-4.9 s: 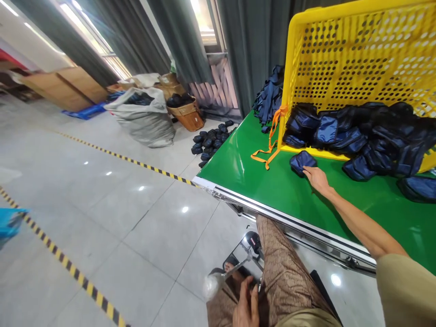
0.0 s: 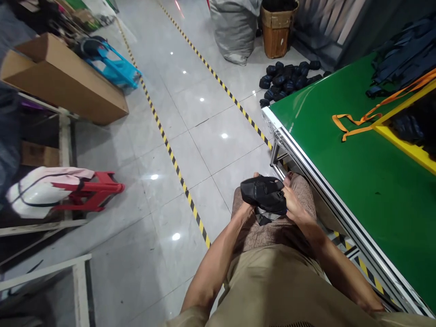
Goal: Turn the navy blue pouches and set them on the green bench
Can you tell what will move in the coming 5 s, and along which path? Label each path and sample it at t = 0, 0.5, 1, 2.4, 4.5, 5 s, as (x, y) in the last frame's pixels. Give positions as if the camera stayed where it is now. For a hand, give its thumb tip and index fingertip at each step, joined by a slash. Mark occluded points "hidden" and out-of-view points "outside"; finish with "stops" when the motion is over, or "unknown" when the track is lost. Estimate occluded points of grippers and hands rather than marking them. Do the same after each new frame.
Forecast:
navy blue pouch: hidden (264, 200) (265, 200) (288, 245) hidden hidden

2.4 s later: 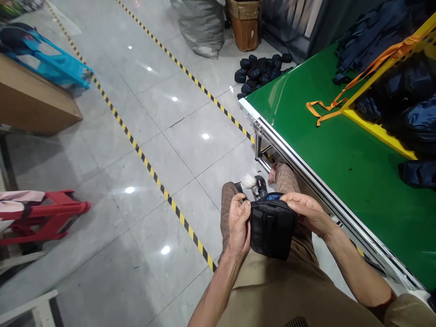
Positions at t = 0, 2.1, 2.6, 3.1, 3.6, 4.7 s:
navy blue pouch: (418, 174) (418, 174) (413, 166) (327, 161) (284, 188) (286, 185)
right hand: (285, 203)/(278, 204) (373, 168)/(376, 162) (400, 173)/(395, 174) (337, 179)/(327, 182) (304, 194)/(293, 188) (301, 182)/(311, 167)

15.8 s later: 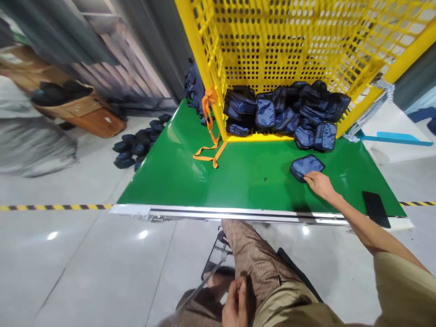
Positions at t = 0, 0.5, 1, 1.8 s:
navy blue pouch: (307, 166) outside outside outside
right hand: (305, 177)/(304, 178) (234, 273)/(235, 278) (234, 257)/(250, 258) outside

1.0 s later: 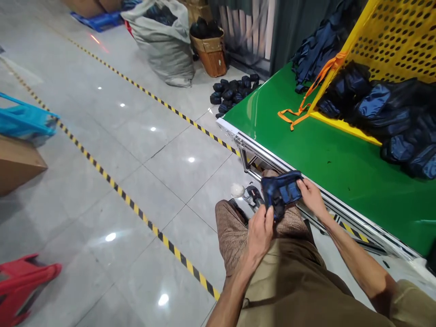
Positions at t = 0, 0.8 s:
navy blue pouch: (281, 191) (219, 194)
left hand: (273, 209)/(274, 218) (214, 212)/(202, 204)
right hand: (293, 183)/(299, 194) (220, 207)/(219, 210)

